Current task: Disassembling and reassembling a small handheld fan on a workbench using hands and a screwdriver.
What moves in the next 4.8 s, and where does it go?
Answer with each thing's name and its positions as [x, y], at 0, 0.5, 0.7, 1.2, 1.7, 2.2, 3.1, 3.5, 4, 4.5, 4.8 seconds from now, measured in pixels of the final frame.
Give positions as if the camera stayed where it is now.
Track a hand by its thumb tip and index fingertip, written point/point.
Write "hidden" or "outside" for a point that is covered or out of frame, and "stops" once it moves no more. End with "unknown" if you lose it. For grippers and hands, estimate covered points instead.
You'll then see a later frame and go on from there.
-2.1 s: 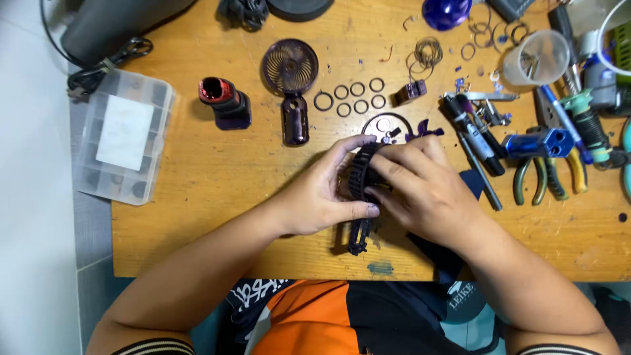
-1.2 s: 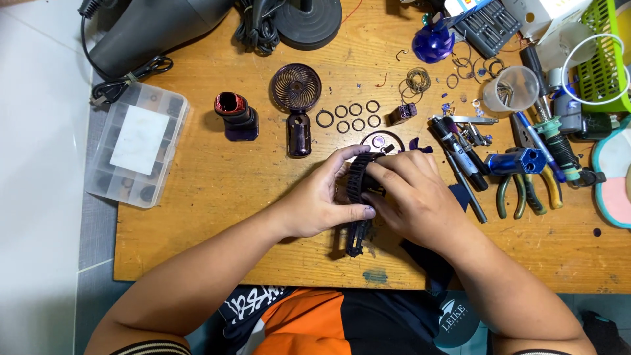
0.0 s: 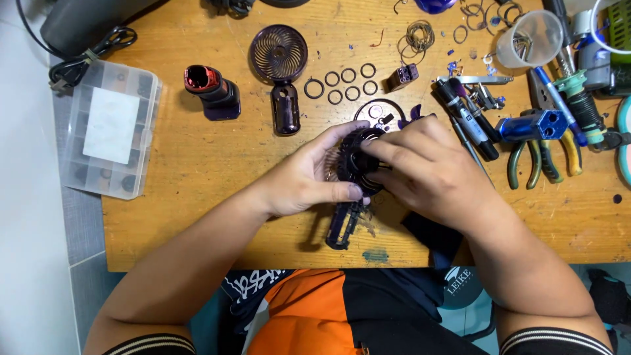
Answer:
dark purple fan housing half with ribbed grille: [353, 179] [342, 191] [341, 191] [337, 192] [336, 188] [335, 189] [331, 190] [331, 187] [322, 182] stops
left hand: [355, 194]/[365, 125] [345, 150]/[370, 139] [346, 142]/[373, 143] [343, 144]/[373, 151] [340, 140]/[368, 144] [345, 142]/[368, 149] [347, 142]/[375, 153] [346, 146]/[367, 170] [341, 138]/[357, 160] [341, 139]/[362, 153] [348, 144]/[365, 153]
right hand: [371, 167]/[365, 145] [364, 188]/[359, 156] [362, 184]/[356, 163] [359, 191]/[355, 166] [359, 189]/[362, 159] [357, 188]/[353, 164] [357, 194]/[353, 173] [357, 193]/[354, 168] [344, 184]/[343, 162] [353, 181]/[343, 161] [349, 189]/[349, 168]

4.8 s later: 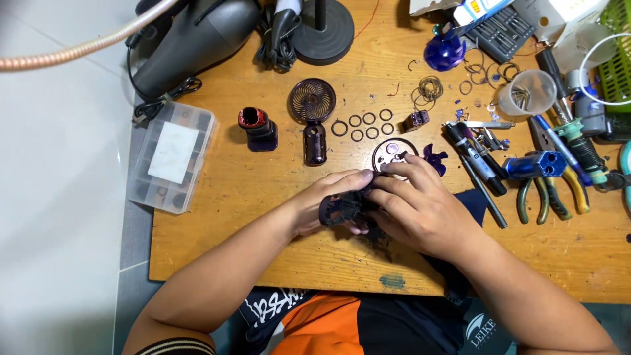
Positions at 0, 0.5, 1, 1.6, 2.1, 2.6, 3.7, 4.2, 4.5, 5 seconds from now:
dark purple fan housing half with ribbed grille: [350, 206] [351, 208] [353, 213] [353, 213] [355, 198] [361, 216] [365, 240] stops
larger thin black rubber ring: [339, 127] [339, 127] [339, 127] [339, 127] [339, 127] [339, 127] [339, 127] [343, 126] [356, 151] [355, 152]
left hand: [369, 174]/[384, 183] [370, 172]/[382, 185] [374, 180]/[382, 193] [375, 181]/[383, 194] [365, 165]/[381, 182] [376, 187]/[379, 204] [385, 220]/[386, 226] stops
right hand: [370, 212]/[370, 193] [373, 207]/[365, 194] [372, 216]/[374, 196] [373, 214]/[376, 198] [377, 206]/[379, 200] [411, 133]/[417, 122] [351, 125]/[349, 118] [343, 132]/[356, 128] [361, 155]/[362, 150] [356, 158]/[360, 151]

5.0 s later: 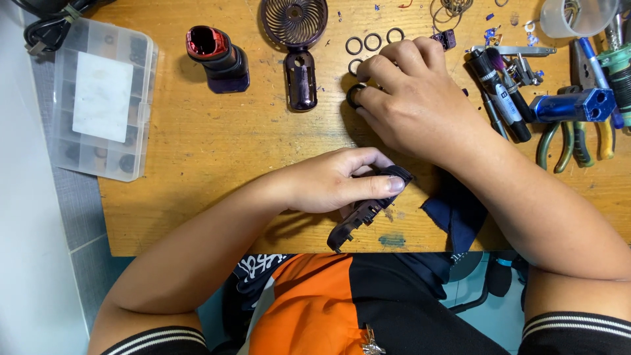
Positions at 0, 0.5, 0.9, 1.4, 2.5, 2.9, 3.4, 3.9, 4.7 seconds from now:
stack of black rubber rings: hidden hidden hidden hidden hidden [354, 46] [353, 48] [378, 64] [374, 62]
right hand: [358, 102]/[362, 93] [358, 110]/[361, 93] [357, 110]/[362, 97] [388, 52]/[389, 35] [354, 43]/[367, 32] [352, 51]/[364, 31] [352, 42]/[367, 37] [375, 59]/[388, 46] [371, 70]/[383, 50]

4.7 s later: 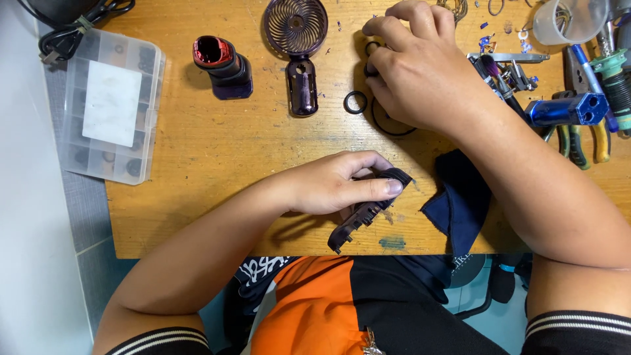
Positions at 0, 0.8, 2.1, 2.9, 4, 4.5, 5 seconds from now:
stack of black rubber rings: [373, 68] [391, 62] [396, 67] [395, 68] [393, 149] [389, 148] [390, 156]
left hand: [394, 187]/[395, 184] [395, 188]/[394, 187] [393, 189]/[394, 187] [395, 215]/[396, 173] [377, 157]/[389, 132] [379, 157]/[385, 131] [382, 161]/[394, 138]
right hand: [370, 76]/[382, 57] [395, 59]/[414, 53] [400, 74]/[409, 62] [404, 75]/[408, 68] [399, 157]/[404, 148] [390, 158]/[399, 147] [401, 165]/[401, 155]

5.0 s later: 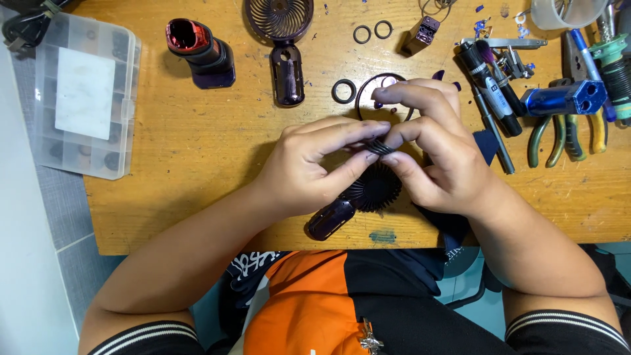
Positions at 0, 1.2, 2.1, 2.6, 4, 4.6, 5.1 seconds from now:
small black rubber ring: [362, 35] [362, 35] [362, 35] [362, 35] [362, 38] [396, 58] hidden
small black rubber ring: [384, 30] [384, 30] [384, 30] [384, 31] [363, 37] [395, 57] hidden
stack of black rubber rings: [379, 147] [374, 143] [368, 134] [359, 123] [362, 124] [358, 119] [373, 137]
left hand: [370, 152]/[382, 127] [366, 141]/[383, 125] [360, 138]/[372, 119] [350, 128]/[363, 108] [354, 126]/[368, 110] [350, 122]/[361, 103] [364, 138]/[376, 125]
right hand: [389, 156]/[390, 145] [374, 158]/[386, 147] [420, 129]/[425, 115] [392, 23]/[397, 26] [357, 52]/[369, 22] [394, 51]/[413, 51] [387, 143]/[388, 141]

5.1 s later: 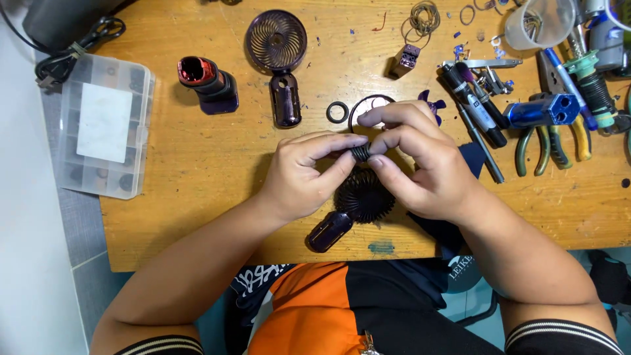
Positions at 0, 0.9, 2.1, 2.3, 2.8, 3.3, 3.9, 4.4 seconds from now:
stack of black rubber rings: [361, 152] [363, 158] [368, 149] [365, 149] [364, 149] [365, 151] [369, 116] [337, 113]
left hand: [354, 154]/[364, 141] [356, 158]/[361, 141] [359, 151]/[366, 134] [354, 150]/[362, 135] [352, 146]/[360, 133] [356, 150]/[366, 139] [368, 186]/[350, 198] [348, 165]/[326, 173]
right hand: [373, 156]/[374, 155] [359, 171]/[373, 160] [362, 156]/[369, 151] [361, 157]/[369, 151] [359, 160]/[366, 151] [359, 160]/[367, 153] [365, 124]/[381, 115] [338, 119]/[344, 106]

